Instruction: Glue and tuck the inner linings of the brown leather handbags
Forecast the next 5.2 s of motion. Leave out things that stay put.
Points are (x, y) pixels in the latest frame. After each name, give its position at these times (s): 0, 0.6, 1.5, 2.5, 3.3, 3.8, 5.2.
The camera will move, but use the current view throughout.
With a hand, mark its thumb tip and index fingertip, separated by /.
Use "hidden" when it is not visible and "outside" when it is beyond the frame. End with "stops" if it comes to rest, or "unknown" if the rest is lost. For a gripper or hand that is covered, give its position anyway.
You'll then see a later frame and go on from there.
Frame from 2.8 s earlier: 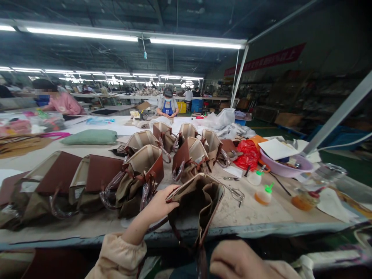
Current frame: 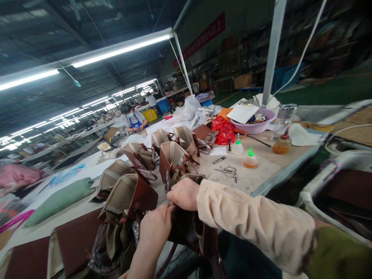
brown leather handbag with olive lining: (189, 223) (191, 220) (190, 217) (189, 216) (190, 215) (189, 214) (201, 213)
left hand: (169, 208)/(168, 214) (168, 206)/(166, 217) (172, 196)/(170, 204) (177, 191)/(176, 194) (176, 188)/(175, 196) (180, 186)/(179, 190) (172, 195)/(169, 204)
right hand: (171, 203)/(173, 201) (175, 195)/(175, 193) (179, 190)/(174, 181) (178, 185)/(180, 185) (181, 180)/(184, 180) (182, 179)/(183, 180) (233, 183)/(219, 172)

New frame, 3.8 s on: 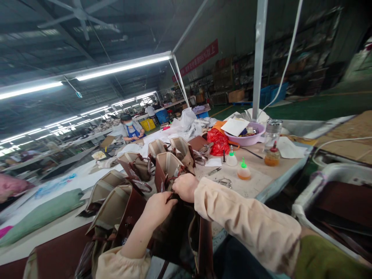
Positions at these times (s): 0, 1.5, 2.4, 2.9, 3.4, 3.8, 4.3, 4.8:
brown leather handbag with olive lining: (183, 229) (195, 228) (194, 223) (193, 221) (193, 222) (193, 222) (193, 221) (190, 220)
left hand: (175, 199)/(173, 203) (166, 208)/(163, 218) (196, 198)/(193, 196) (193, 191)/(190, 195) (191, 188)/(189, 193) (191, 188)/(189, 193) (191, 188)/(188, 193) (185, 186)/(182, 191)
right hand: (176, 191)/(178, 192) (226, 196)/(213, 185) (206, 194)/(203, 190) (205, 189)/(203, 191) (201, 190)/(200, 188) (200, 187)/(202, 190) (195, 188)/(195, 189) (195, 186)/(199, 191)

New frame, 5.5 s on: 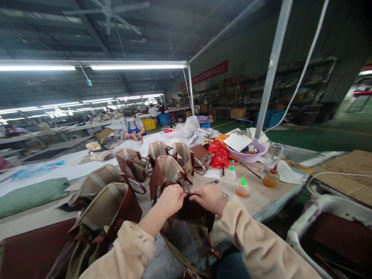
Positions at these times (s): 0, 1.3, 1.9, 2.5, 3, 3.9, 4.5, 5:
brown leather handbag with olive lining: (188, 232) (192, 228) (191, 231) (191, 230) (196, 231) stops
right hand: (190, 198)/(194, 199) (197, 197)/(202, 202) (190, 199)/(197, 202) (191, 197)/(196, 201) (190, 199)/(196, 202) (187, 200)/(195, 201) (188, 196)/(200, 200) (192, 193)/(198, 200)

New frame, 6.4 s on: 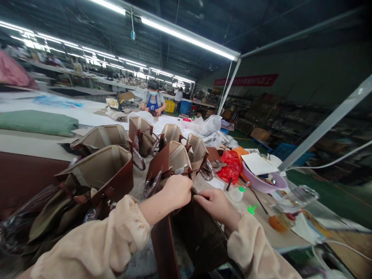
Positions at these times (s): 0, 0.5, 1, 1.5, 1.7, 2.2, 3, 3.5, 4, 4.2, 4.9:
left hand: (188, 189)/(187, 192) (192, 198)/(189, 195) (174, 195)/(190, 192) (193, 191)/(187, 192) (195, 189)/(187, 191) (194, 187)/(188, 189) (187, 197)/(193, 186) (189, 190)/(186, 192) (188, 187)/(185, 190) (187, 186)/(185, 190) (189, 191)/(189, 187)
right hand: (196, 195)/(203, 208) (197, 193)/(198, 202) (201, 198)/(200, 206) (203, 197)/(203, 207) (202, 196)/(203, 207) (196, 196)/(204, 204) (202, 192)/(199, 196) (200, 191)/(199, 197) (199, 190)/(200, 193) stops

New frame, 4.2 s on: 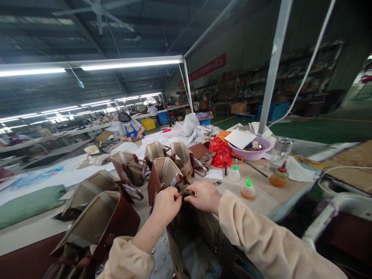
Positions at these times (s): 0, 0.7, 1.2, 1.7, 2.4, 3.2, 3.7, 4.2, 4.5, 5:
brown leather handbag with olive lining: (198, 240) (196, 240) (193, 242) (192, 244) stops
left hand: (178, 196)/(178, 200) (181, 199)/(179, 196) (181, 205)/(180, 201) (178, 204)/(176, 203) (179, 200)/(179, 202) stops

